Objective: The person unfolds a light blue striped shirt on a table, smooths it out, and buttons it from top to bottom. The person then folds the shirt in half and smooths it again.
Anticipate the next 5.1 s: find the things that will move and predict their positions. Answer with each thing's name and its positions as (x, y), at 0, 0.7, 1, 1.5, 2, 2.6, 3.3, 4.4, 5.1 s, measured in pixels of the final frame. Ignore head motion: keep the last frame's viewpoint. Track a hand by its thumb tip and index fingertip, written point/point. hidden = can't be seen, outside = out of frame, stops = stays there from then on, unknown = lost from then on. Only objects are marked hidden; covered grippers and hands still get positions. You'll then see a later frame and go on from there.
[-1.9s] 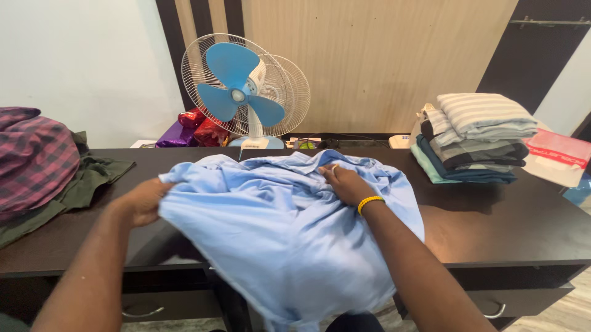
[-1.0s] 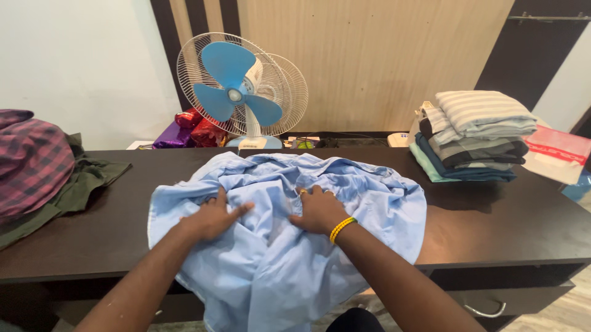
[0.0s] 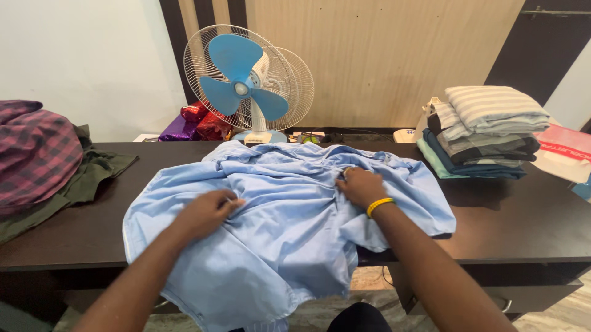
light blue striped shirt: (282, 217) (281, 214) (294, 213) (301, 219) (303, 210) (310, 212) (308, 207) (312, 200) (306, 207)
left hand: (241, 203)/(235, 198) (228, 211)/(225, 199) (202, 187)/(166, 162) (250, 156)/(262, 162) (272, 194)/(272, 178) (276, 175)/(290, 177) (268, 155)/(277, 161) (282, 178)/(289, 184) (229, 194)/(226, 178)
right hand: (336, 182)/(348, 180) (365, 182)/(365, 177) (386, 174)/(384, 163) (266, 164)/(265, 161) (322, 158)/(305, 155) (323, 167)/(314, 158) (310, 178)/(314, 155) (332, 174)/(339, 156) (320, 173)/(335, 157)

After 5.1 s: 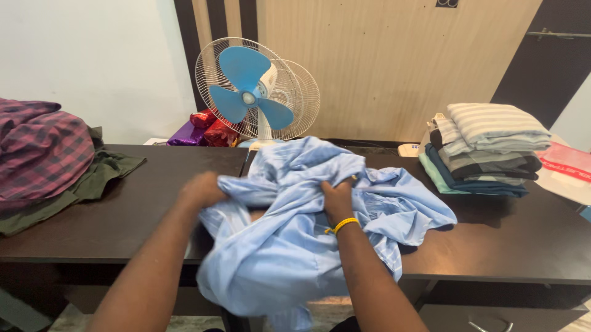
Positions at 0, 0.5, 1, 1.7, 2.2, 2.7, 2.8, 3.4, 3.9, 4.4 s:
light blue striped shirt: (307, 217) (307, 222) (324, 225) (307, 197) (304, 197) (286, 198) (281, 198) (286, 198) (295, 196) (291, 197)
left hand: (232, 200)/(230, 185) (181, 170)/(184, 163) (155, 183)/(173, 179) (267, 207)/(274, 199) (260, 198)/(270, 176) (221, 192)/(227, 188) (219, 184)/(222, 183) (249, 177)/(257, 173) (267, 203)/(260, 186) (247, 185)/(240, 184)
right hand: (321, 184)/(337, 169) (329, 181)/(343, 167) (356, 173)/(356, 162) (352, 198)/(348, 175) (335, 201)/(333, 179) (328, 207)/(331, 195) (322, 191)/(321, 188) (319, 185)/(310, 188) (345, 175)/(330, 174) (369, 180)/(375, 164)

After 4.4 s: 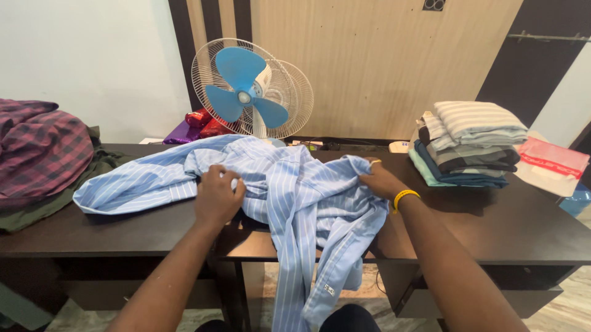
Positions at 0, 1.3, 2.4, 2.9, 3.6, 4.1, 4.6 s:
light blue striped shirt: (286, 194) (293, 221) (270, 205) (266, 218) (264, 181) (257, 181) (255, 195)
left hand: (243, 182)/(237, 182) (301, 175)/(304, 179) (241, 168)/(235, 154) (280, 188)/(286, 180) (276, 240)/(280, 195) (234, 200)/(239, 184) (300, 237)/(289, 177)
right hand: (360, 176)/(366, 161) (310, 189)/(320, 153) (342, 169)/(338, 159) (341, 179)/(339, 172) (336, 170)/(329, 160) (388, 165)/(384, 153) (316, 174)/(315, 176)

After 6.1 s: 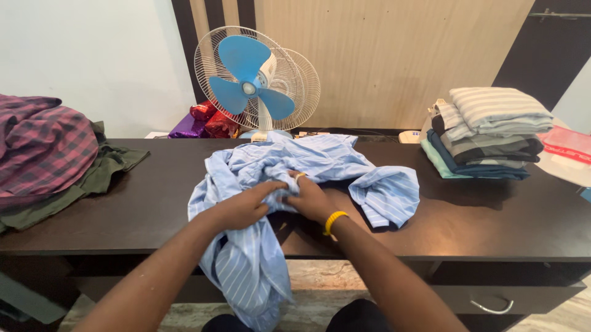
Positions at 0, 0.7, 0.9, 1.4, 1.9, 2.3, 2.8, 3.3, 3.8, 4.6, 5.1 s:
light blue striped shirt: (272, 175) (277, 178) (275, 181) (270, 178) (297, 211) (286, 202) (285, 204) (284, 204) (271, 195) (293, 213) (300, 212)
left hand: (264, 209)/(286, 183) (205, 189)/(217, 182) (228, 201)/(231, 187) (325, 196)/(335, 179) (271, 181)/(259, 202) (245, 156)/(254, 156) (222, 172)/(216, 159) (253, 151)/(258, 156) (239, 142)/(219, 123) (276, 190)/(243, 142) (232, 121)/(233, 124)
right hand: (291, 184)/(289, 174) (328, 152)/(326, 143) (331, 152)/(332, 142) (324, 159)/(310, 166) (312, 207)/(303, 203) (304, 203)/(300, 182) (334, 170)/(329, 185) (330, 184)/(333, 175) (352, 182)/(349, 172) (365, 146)/(343, 148) (343, 161)/(335, 150)

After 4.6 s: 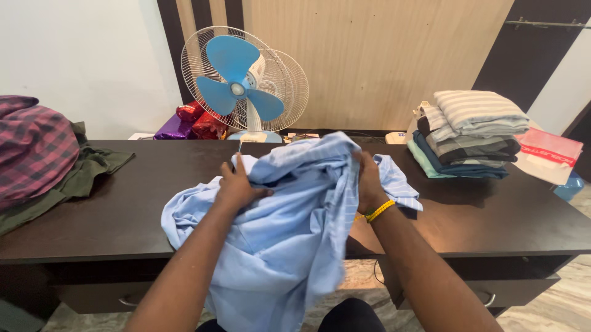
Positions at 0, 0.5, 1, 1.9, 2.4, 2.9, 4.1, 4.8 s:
light blue striped shirt: (286, 217) (293, 216) (312, 205) (323, 205) (305, 221) (290, 228) (268, 218) (257, 197)
left hand: (269, 194)/(234, 148) (224, 126)/(224, 130) (174, 146)/(179, 139) (295, 216)/(294, 182) (237, 165)/(253, 166) (260, 159)/(257, 157) (196, 138)/(207, 142) (166, 111)/(165, 112)
right hand: (355, 150)/(334, 152) (333, 165)/(325, 154) (357, 148)/(358, 134) (328, 173)/(342, 145) (329, 179)/(332, 178) (271, 207)/(257, 185) (321, 183)/(316, 172) (314, 116)/(320, 115)

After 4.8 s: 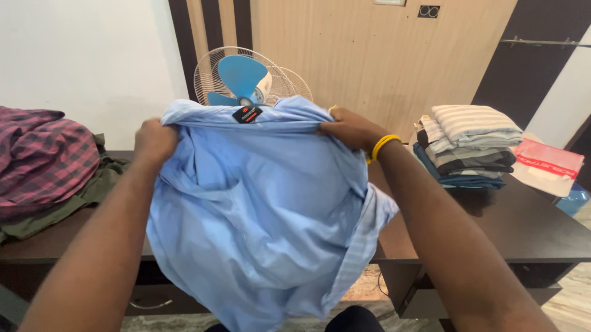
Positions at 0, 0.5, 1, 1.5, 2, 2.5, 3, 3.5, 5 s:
light blue striped shirt: (263, 207) (275, 210) (271, 230) (274, 234) (274, 228) (279, 230) (272, 228) (275, 227) (295, 247)
left hand: (181, 125)/(180, 126) (185, 139)/(171, 125) (151, 161)/(157, 161) (227, 185)/(228, 181) (266, 199)/(255, 182) (247, 191)/(242, 178) (326, 209)/(333, 195) (414, 261)/(418, 251) (277, 179)/(281, 164)
right hand: (319, 131)/(325, 131) (356, 137)/(369, 137) (399, 164)/(389, 149) (373, 178)/(374, 158) (382, 162)/(372, 169) (412, 161)/(398, 167) (408, 168)/(404, 162) (392, 180)/(388, 167) (345, 191)/(348, 175)

